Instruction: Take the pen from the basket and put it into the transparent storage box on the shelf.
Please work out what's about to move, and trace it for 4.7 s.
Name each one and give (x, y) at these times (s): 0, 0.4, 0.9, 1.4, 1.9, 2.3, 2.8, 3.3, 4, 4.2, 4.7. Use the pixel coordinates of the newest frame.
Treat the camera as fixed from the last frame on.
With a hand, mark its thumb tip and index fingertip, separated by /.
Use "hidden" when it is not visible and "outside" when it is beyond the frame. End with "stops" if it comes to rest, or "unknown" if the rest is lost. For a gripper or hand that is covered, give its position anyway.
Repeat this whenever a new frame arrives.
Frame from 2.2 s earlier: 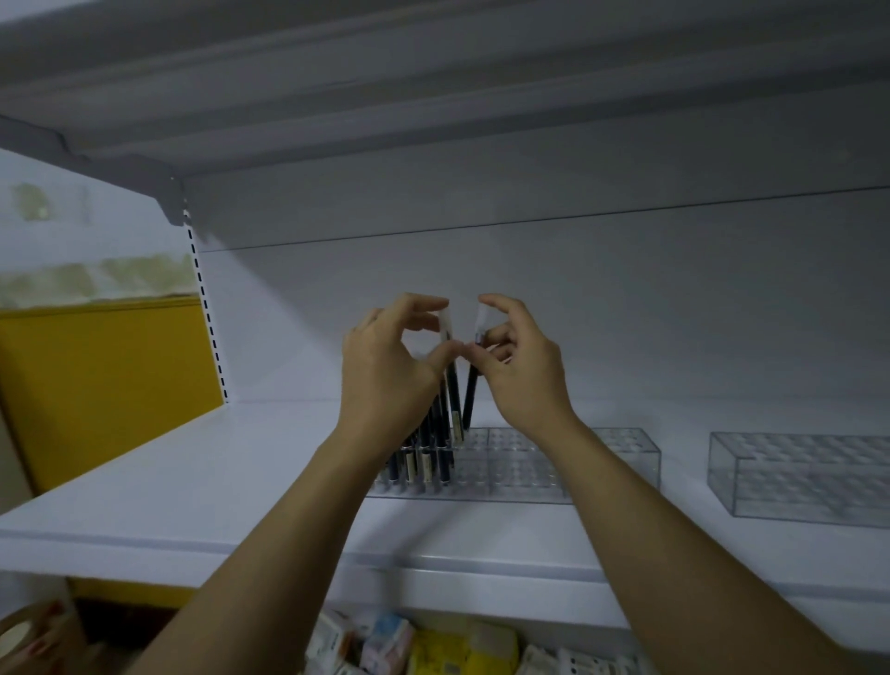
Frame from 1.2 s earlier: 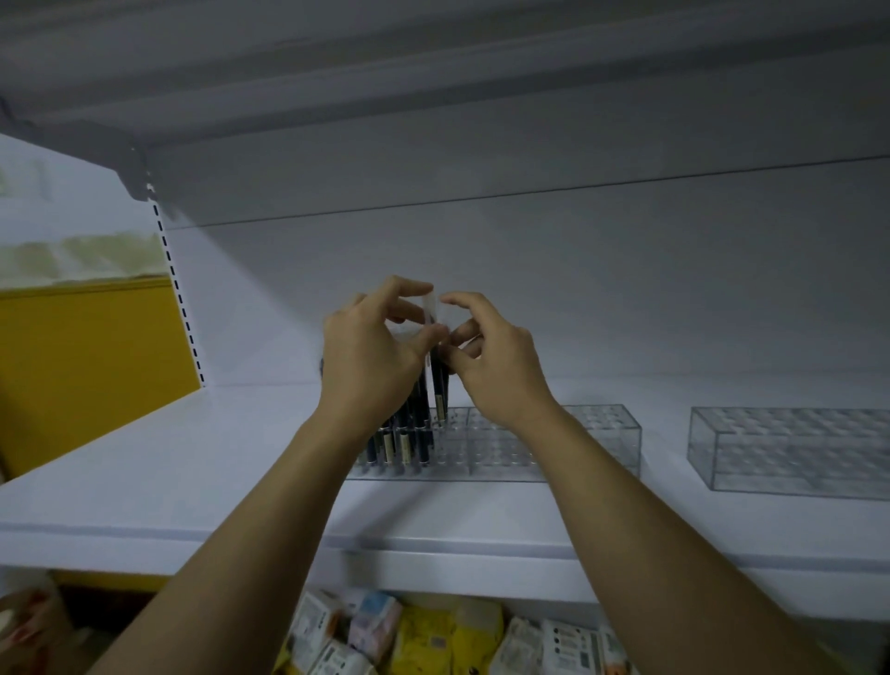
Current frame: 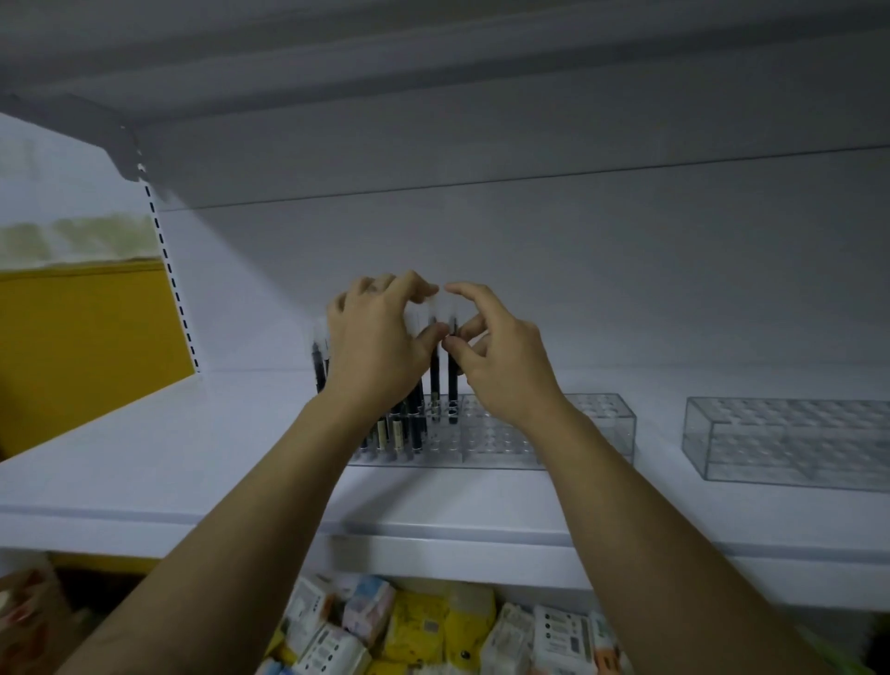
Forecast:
left hand: (446, 314)/(432, 287) (437, 325)/(429, 299) (398, 369)/(391, 303) outside/(434, 625) outside outside outside outside outside outside outside
right hand: (445, 332)/(443, 278) (443, 346)/(438, 293) (454, 385)/(465, 301) outside/(478, 655) outside outside outside outside outside outside outside

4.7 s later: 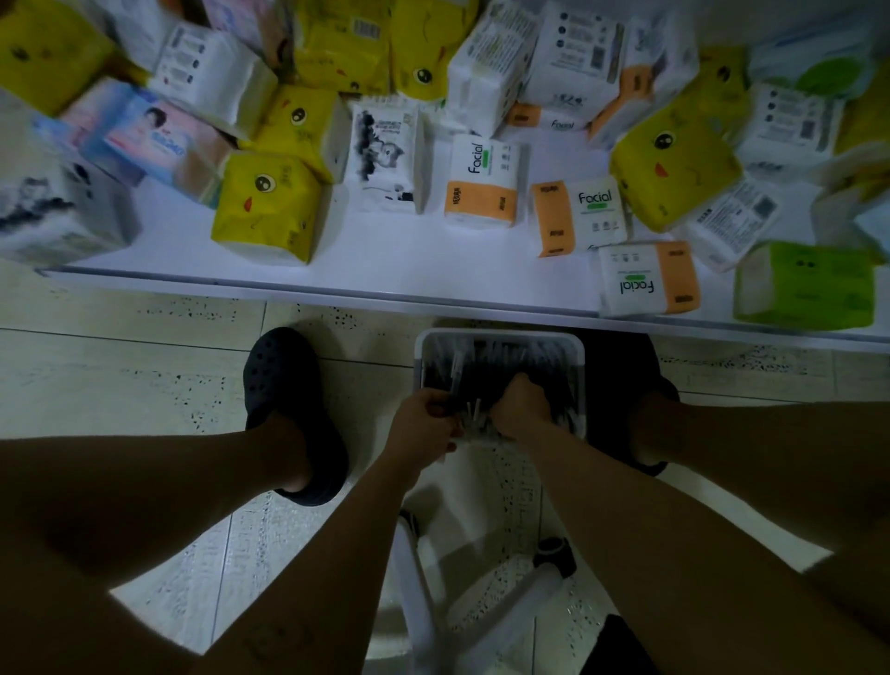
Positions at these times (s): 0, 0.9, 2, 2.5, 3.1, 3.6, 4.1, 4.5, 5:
black pen with clear cap: (453, 392) (471, 401) hidden hidden hidden hidden hidden hidden hidden
left hand: (449, 425)/(455, 404) (503, 454)/(461, 342) unknown
right hand: (493, 408)/(510, 395) (490, 420)/(494, 409) unknown

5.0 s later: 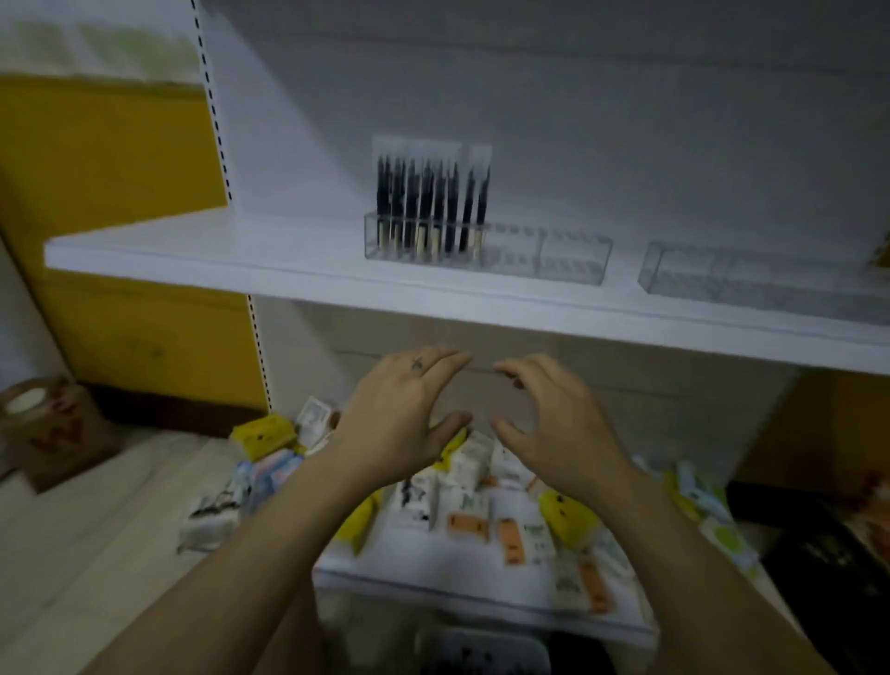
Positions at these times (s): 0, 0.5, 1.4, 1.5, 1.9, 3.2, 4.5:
black pen with clear cap: hidden hidden hidden hidden hidden outside (461, 577)
left hand: (469, 415)/(464, 358) (471, 611)/(468, 546) outside outside outside outside (476, 556)/(471, 573)
right hand: (489, 413)/(492, 365) (495, 618)/(502, 566) outside outside outside outside (486, 606)/(482, 611)

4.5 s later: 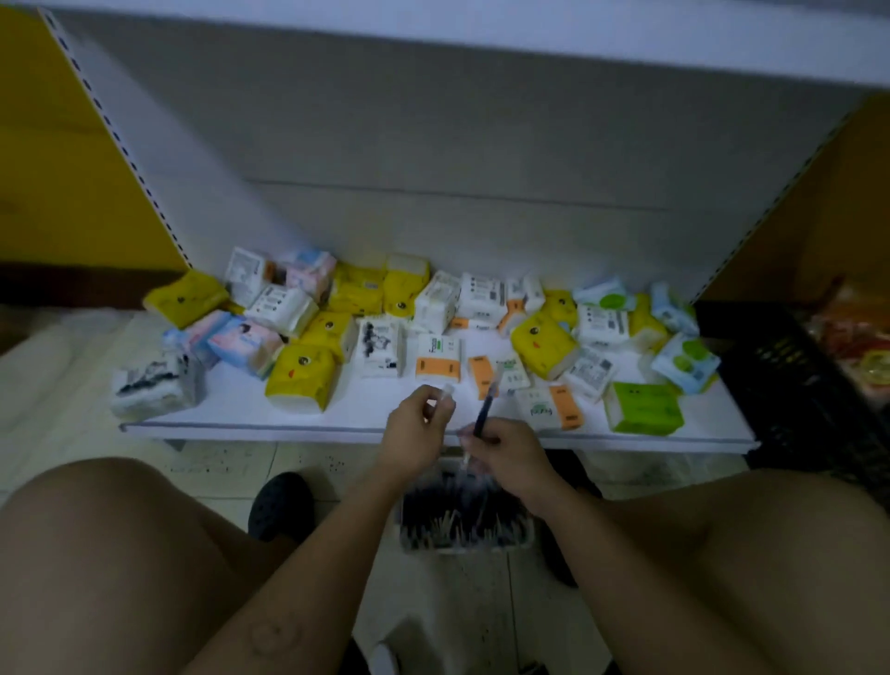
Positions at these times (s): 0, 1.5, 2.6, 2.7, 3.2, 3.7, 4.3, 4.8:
black pen with clear cap: (435, 415) outside outside outside outside outside outside outside
black pen with cream end and clear cap: (483, 416) outside outside outside outside outside outside outside
left hand: (451, 392)/(446, 410) outside outside outside outside outside outside (446, 52)/outside
right hand: (464, 438)/(461, 443) outside outside outside outside outside outside (472, 49)/outside

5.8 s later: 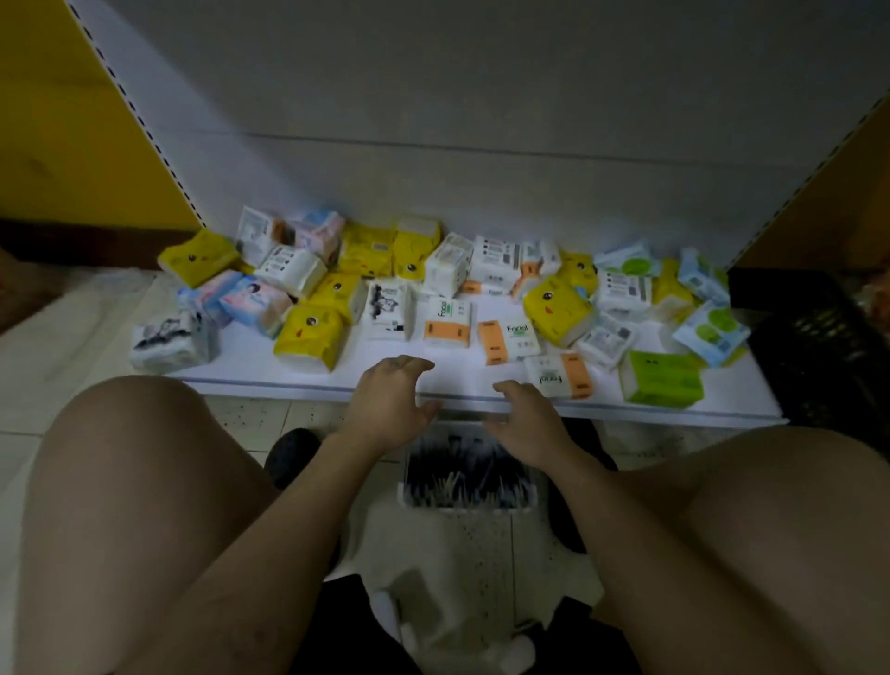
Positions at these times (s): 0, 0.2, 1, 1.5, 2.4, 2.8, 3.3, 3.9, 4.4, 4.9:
black pen with cream end and clear cap: hidden hidden hidden hidden hidden hidden (463, 464) (443, 406) (453, 241) outside
black pen with clear cap: hidden hidden hidden hidden hidden (490, 466) (503, 446) (491, 396) (520, 236) outside
left hand: (442, 400)/(431, 358) (446, 421)/(439, 386) (466, 496)/(460, 481) (463, 494)/(458, 499) (455, 484)/(445, 477) (461, 484)/(457, 488) (457, 457)/(468, 466) (435, 405)/(444, 420) (450, 253)/(461, 237) outside
right hand: (481, 421)/(493, 383) (483, 442)/(493, 423) (513, 495)/(521, 492) (493, 490)/(497, 495) (494, 484)/(500, 451) (484, 489)/(485, 476) (504, 446)/(493, 458) (484, 396)/(474, 393) (520, 230)/(505, 229) outside

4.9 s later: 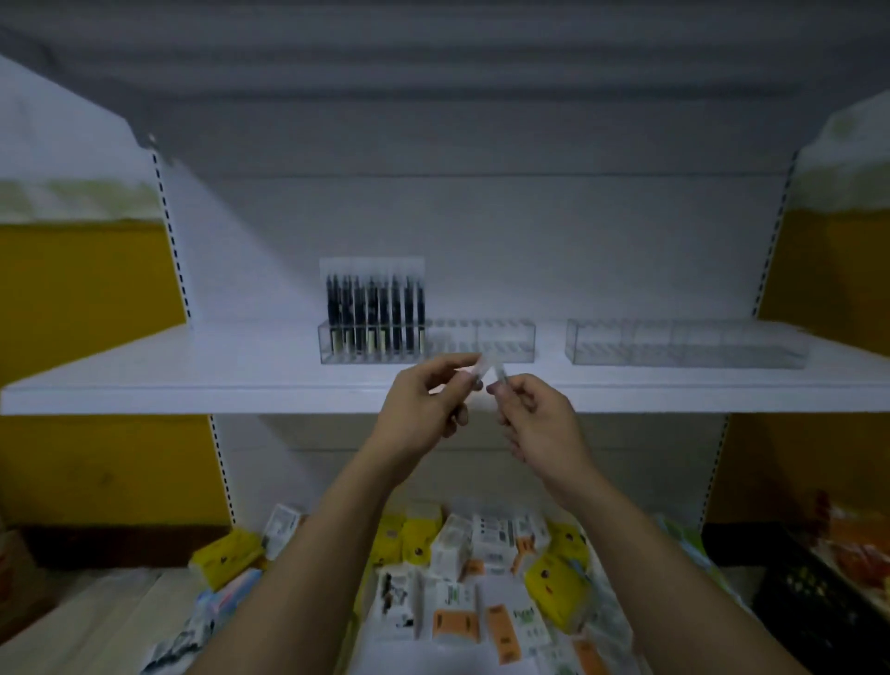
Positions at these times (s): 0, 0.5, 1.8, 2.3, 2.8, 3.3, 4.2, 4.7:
black pen with cream end and clear cap: (463, 390) (443, 305) (434, 289) (434, 299) (433, 301) (433, 301) (433, 301) hidden
black pen with clear cap: (509, 394) (497, 314) (448, 288) (446, 298) (445, 300) (445, 300) (445, 300) hidden
left hand: (469, 369)/(483, 356) (455, 265)/(464, 229) (442, 253)/(442, 242) (438, 263)/(439, 257) (431, 254)/(431, 221) (451, 339)/(450, 289) (465, 628)/(457, 568) outside
right hand: (500, 382)/(490, 400) (482, 282)/(477, 282) (445, 264)/(444, 234) (452, 294)/(441, 245) (445, 292)/(455, 232) (463, 340)/(472, 278) (468, 625)/(471, 559) outside

